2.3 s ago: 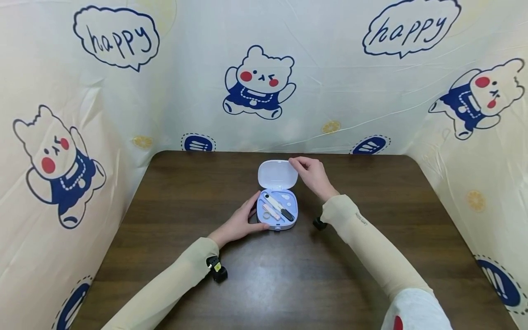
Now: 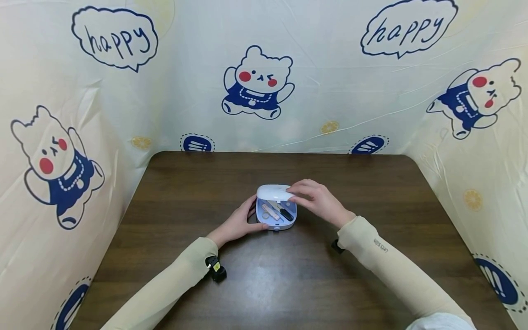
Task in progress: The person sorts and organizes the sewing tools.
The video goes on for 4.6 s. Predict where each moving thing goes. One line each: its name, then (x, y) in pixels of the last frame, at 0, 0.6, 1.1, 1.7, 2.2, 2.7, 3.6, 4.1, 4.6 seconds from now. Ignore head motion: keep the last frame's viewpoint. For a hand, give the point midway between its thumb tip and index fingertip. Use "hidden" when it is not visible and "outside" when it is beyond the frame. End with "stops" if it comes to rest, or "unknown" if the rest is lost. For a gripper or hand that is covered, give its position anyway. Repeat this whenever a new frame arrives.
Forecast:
right hand: (281, 197) (281, 207) (279, 213) (279, 215) (278, 216) (273, 209) stops

